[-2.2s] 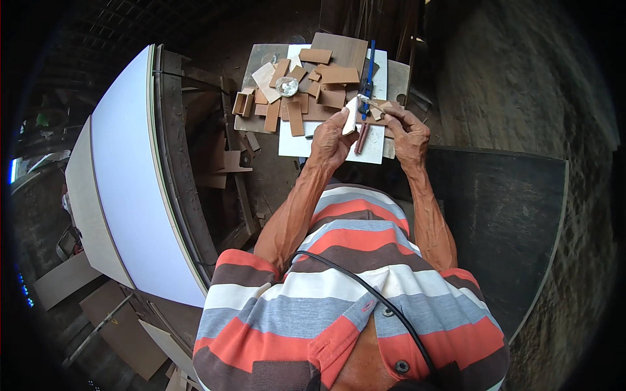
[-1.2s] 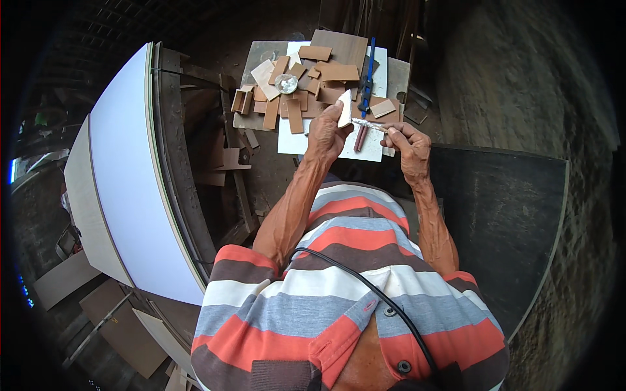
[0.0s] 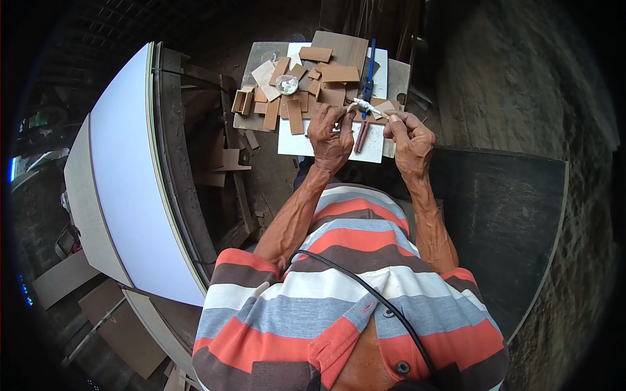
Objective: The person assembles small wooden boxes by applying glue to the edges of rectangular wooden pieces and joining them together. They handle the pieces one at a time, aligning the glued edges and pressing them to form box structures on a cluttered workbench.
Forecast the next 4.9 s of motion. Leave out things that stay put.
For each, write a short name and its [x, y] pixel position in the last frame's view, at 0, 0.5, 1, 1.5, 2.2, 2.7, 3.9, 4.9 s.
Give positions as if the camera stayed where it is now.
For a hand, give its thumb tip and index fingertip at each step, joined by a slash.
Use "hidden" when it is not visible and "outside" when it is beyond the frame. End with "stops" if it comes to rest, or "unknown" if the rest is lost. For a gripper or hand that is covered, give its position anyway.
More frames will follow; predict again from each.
thin glue applicator stick: [373, 109] [380, 108] [370, 110] [366, 115] [375, 110] [371, 113] [385, 118] [370, 114]
right hand: [394, 117]/[386, 117] [398, 119]/[389, 119] [390, 119]/[381, 118] [380, 129]/[376, 125] [392, 123]/[389, 117] [387, 127]/[384, 120] [393, 127]/[391, 123] [380, 126]/[377, 118]

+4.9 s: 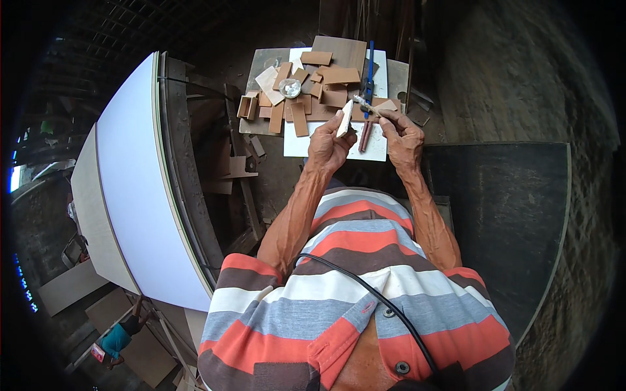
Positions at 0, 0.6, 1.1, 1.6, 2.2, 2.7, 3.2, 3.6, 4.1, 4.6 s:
small pale rectangular wooden panel: [344, 118] [339, 116] [336, 116] [337, 120] [302, 138] [274, 136] [307, 119] [329, 120] [361, 110] [367, 121]
thin glue applicator stick: [371, 109] [364, 125] [365, 129] [358, 117] [301, 83] [300, 82] [295, 84] stops
left hand: [339, 110]/[345, 115] [332, 109]/[337, 112] [329, 110]/[335, 113] [331, 113]/[337, 115] [295, 135]/[301, 134] [268, 133]/[274, 133] [304, 117]/[302, 121] [329, 124]/[326, 130] [334, 119]/[316, 119] [329, 109]/[313, 111]
right hand: [382, 121]/[378, 114] [382, 134]/[374, 130] [383, 137]/[375, 135] [376, 124]/[370, 122] [320, 84]/[322, 82] [315, 86]/[313, 77] [334, 119]/[341, 101] [332, 130]/[333, 112] [367, 113]/[378, 101] [373, 124]/[384, 112]

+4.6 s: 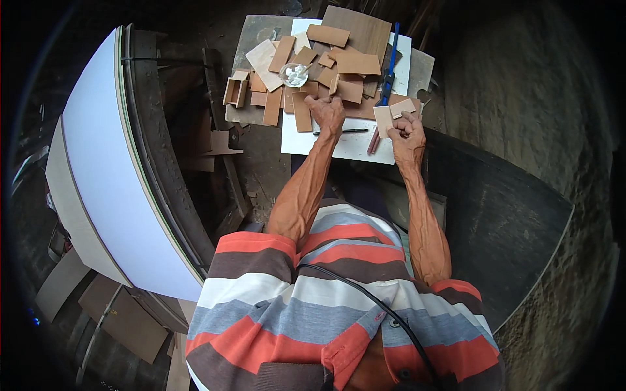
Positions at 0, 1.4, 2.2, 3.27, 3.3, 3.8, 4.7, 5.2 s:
small pale rectangular wooden panel: [383, 121] [386, 119] [393, 133] [390, 132] [390, 132] [387, 132] [394, 129] [406, 140]
brown L-shaped wooden box section: [347, 88] [369, 125] [380, 138] [382, 146] [382, 147] [380, 146] [387, 143] [397, 152]
left hand: [337, 97]/[316, 95] [366, 129]/[370, 112] [372, 134]/[378, 114] [373, 133]/[381, 118] [373, 133]/[381, 117] [370, 132]/[381, 128] [378, 135]/[387, 122] [381, 153]/[386, 122]
right hand: [390, 128]/[403, 113] [396, 124]/[396, 105] [402, 141]/[398, 127] [401, 141]/[399, 133] [400, 141]/[398, 133] [395, 139]/[394, 130] [404, 136]/[402, 125] [417, 159]/[433, 133]

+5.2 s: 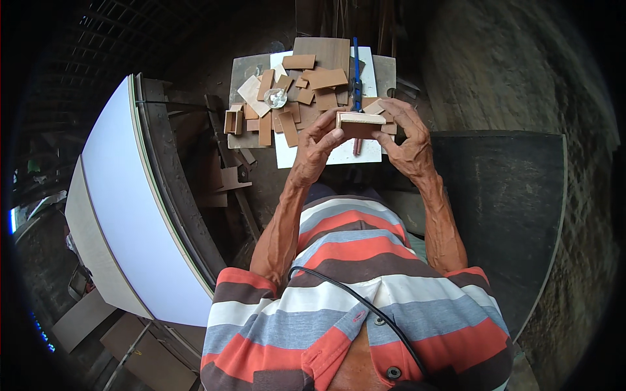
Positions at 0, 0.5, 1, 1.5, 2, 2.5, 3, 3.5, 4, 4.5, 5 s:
left hand: [340, 132]/[345, 111] [352, 136]/[354, 113] [356, 133]/[359, 115] [355, 129]/[353, 103] [366, 126]/[364, 111] [364, 123]/[362, 115] [360, 122]/[351, 107] [351, 119]/[350, 106] [351, 124]/[353, 112] [361, 118]/[359, 108] [357, 118]/[358, 108]
right hand: [379, 134]/[382, 105] [376, 128]/[369, 116] [376, 124]/[367, 111] [376, 126]/[371, 106] [384, 128]/[378, 116] [393, 133]/[388, 119] [385, 131]/[383, 124] [376, 130]/[380, 119] [373, 130]/[374, 124] [374, 131]/[378, 127] [375, 138]/[377, 133]

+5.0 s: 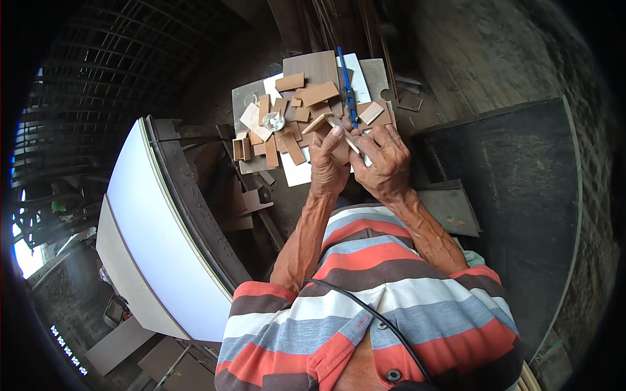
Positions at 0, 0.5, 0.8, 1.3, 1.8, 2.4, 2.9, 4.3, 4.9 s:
small pale rectangular wooden panel: [345, 135] [347, 135] [346, 135] [340, 139] [352, 152] [355, 158] stops
brown L-shaped wooden box section: [329, 137] [330, 137] [329, 137] [327, 143] [339, 153] [341, 156] [337, 156] stops
left hand: [337, 130]/[338, 120] [339, 128]/[341, 120] [339, 128]/[342, 121] [332, 131]/[337, 128] [342, 145]/[353, 138] [346, 148]/[355, 143] [340, 147]/[351, 139] stops
right hand: [361, 145]/[359, 140] [361, 145]/[361, 140] [360, 146]/[360, 140] [368, 151]/[364, 137] [350, 130]/[345, 122] [357, 135]/[351, 113] [360, 134]/[353, 114] [380, 162]/[359, 142] [382, 152]/[363, 137]

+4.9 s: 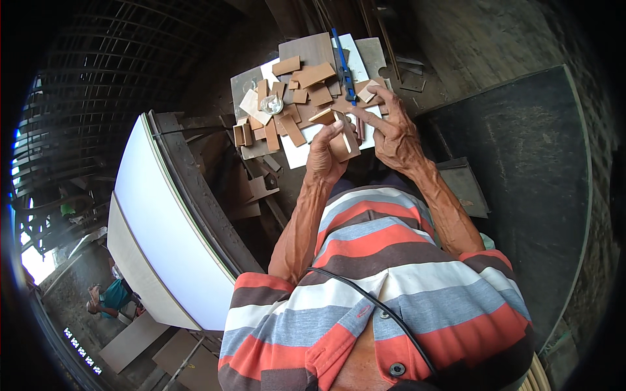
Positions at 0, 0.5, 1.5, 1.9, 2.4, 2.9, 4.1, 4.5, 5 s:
small pale rectangular wooden panel: [347, 135] [347, 127] [354, 129] [352, 122] [353, 124] [355, 124] [363, 118] stops
brown L-shaped wooden box section: [334, 136] [332, 129] [333, 123] [334, 122] [335, 122] [338, 123] [348, 119] stops
left hand: [335, 125]/[345, 120] [339, 123]/[339, 115] [345, 121]/[343, 112] [339, 118]/[344, 110] [343, 120]/[345, 113] [343, 122]/[348, 114] [353, 123]/[352, 109] stops
right hand: [379, 126]/[357, 112] [356, 145]/[361, 129] [359, 132]/[363, 132] [361, 129]/[364, 129] [360, 129]/[365, 132] [361, 130]/[367, 132] [366, 127]/[374, 129] [367, 128]/[375, 130] [367, 125]/[377, 123]

